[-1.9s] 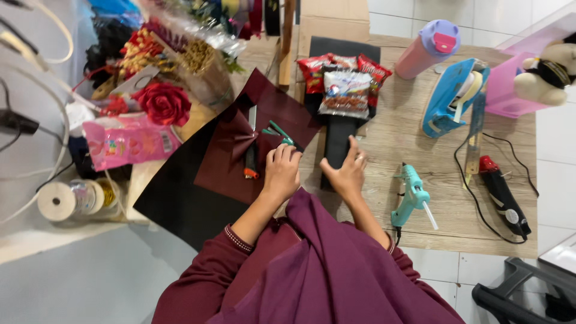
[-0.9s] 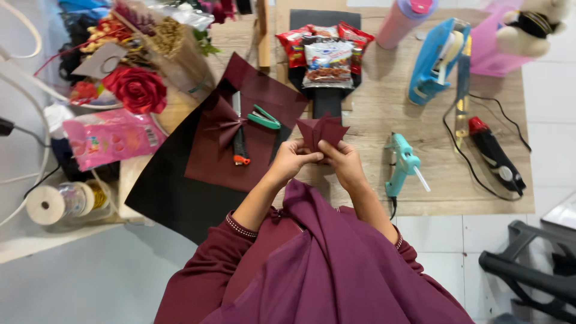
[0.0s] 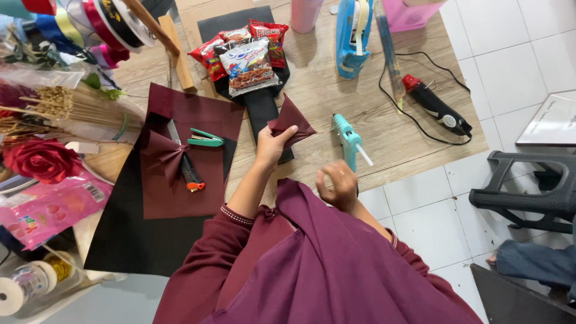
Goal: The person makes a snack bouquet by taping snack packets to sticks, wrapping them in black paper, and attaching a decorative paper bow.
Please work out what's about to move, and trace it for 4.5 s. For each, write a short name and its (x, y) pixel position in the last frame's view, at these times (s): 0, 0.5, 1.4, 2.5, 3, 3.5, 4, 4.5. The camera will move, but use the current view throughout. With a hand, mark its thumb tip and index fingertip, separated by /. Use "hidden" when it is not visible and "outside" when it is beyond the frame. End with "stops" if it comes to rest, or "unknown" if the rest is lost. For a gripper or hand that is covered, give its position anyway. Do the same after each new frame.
pleated maroon paper fan: (291, 121) (297, 116) (306, 109) (308, 109) (296, 105) (272, 110) (239, 119) (217, 120)
teal hot glue gun: (347, 139) (351, 136) (353, 137) (355, 136) (362, 125) (356, 125) stops
left hand: (297, 125)/(290, 123) (303, 121)/(297, 119) (310, 115)/(306, 109) (312, 114)/(307, 108) (301, 109)/(296, 105) (274, 113)/(262, 103) (244, 121)/(234, 114) (221, 121)/(211, 117)
right hand: (319, 173)/(320, 172) (336, 140)/(346, 139) (339, 144)/(347, 151) (342, 141)/(352, 149) (345, 128)/(352, 136) (353, 145)/(376, 139) (262, 124)/(260, 119) (236, 122)/(233, 119)

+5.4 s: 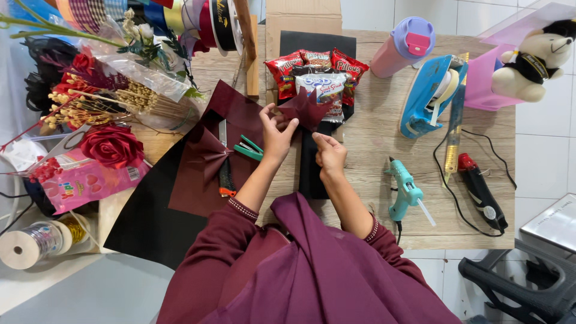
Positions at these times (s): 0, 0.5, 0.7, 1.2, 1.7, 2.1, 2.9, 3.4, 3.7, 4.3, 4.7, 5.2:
pleated maroon paper fan: (209, 155) (209, 155) (209, 155) (209, 155) (209, 155) (209, 155) (209, 155) (209, 155) (209, 155) (209, 155) (200, 149) (272, 163)
left hand: (297, 121)/(274, 105) (312, 120)/(280, 85) (312, 123)/(278, 86) (313, 125)/(283, 88) (311, 125)/(287, 91) (310, 127)/(286, 90) (308, 152)/(313, 130) (309, 144)/(314, 129) (311, 141)/(314, 131) (302, 150)/(310, 129) (220, 167)/(212, 149) (279, 175)/(280, 172)
right hand: (315, 134)/(316, 136) (313, 134)/(314, 137) (312, 135)/(313, 137) (311, 134)/(312, 137) (311, 134)/(313, 138) (315, 131)/(313, 119) (316, 132)/(313, 124) (325, 133)/(327, 123) (326, 133)/(329, 123) (320, 132)/(322, 124) (278, 154)/(274, 151) (286, 178)/(285, 165)

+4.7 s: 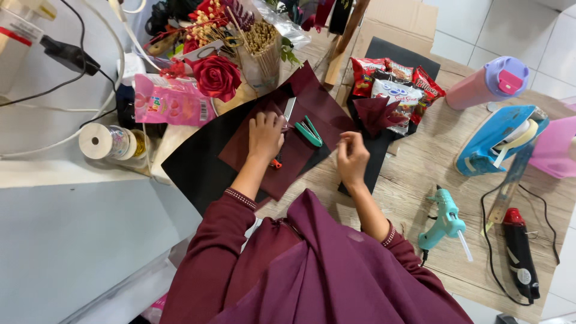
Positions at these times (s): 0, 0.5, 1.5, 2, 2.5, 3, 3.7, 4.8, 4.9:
pleated maroon paper fan: (267, 115) (337, 147) (446, 176) (431, 162) (437, 164) (436, 165) (439, 166) (414, 150) (410, 144)
left hand: (280, 137)/(281, 118) (343, 156)/(345, 154) (437, 189)/(450, 187) (421, 179)/(433, 173) (430, 181)/(443, 175) (428, 181)/(441, 176) (431, 182)/(443, 175) (407, 168)/(414, 159) (403, 165)/(411, 153)
right hand: (343, 141)/(341, 137) (346, 162)/(349, 151) (437, 231)/(469, 237) (443, 225)/(438, 230) (439, 217)/(433, 229) (446, 216)/(436, 233) (446, 217)/(436, 232) (424, 182)/(428, 182) (424, 176)/(427, 176)

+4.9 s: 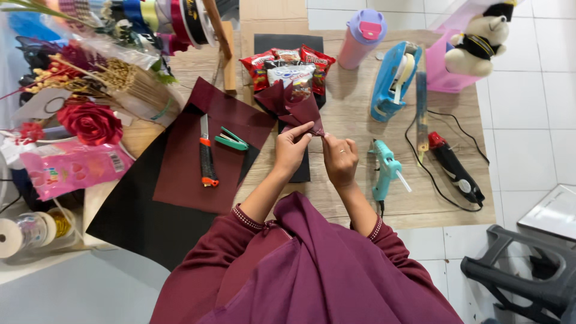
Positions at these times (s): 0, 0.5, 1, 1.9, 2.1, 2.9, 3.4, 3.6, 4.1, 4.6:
pleated maroon paper fan: (304, 114) (321, 87) (313, 95) (307, 98) stops
left hand: (311, 135)/(313, 121) (279, 109)/(286, 109) (287, 115)/(292, 98) (287, 122)/(295, 111) (288, 123)/(298, 113) (290, 128)/(300, 111) (289, 129)/(299, 113) (289, 129)/(299, 113) (280, 128)/(283, 110) (285, 134)/(286, 113)
right hand: (324, 136)/(325, 135) (319, 115)/(319, 116) (306, 118)/(308, 120) (302, 120)/(306, 127) (301, 120)/(306, 128) (302, 123)/(306, 127) (305, 121)/(299, 108) (305, 122)/(300, 110) (306, 126)/(300, 112) (305, 128)/(298, 111)

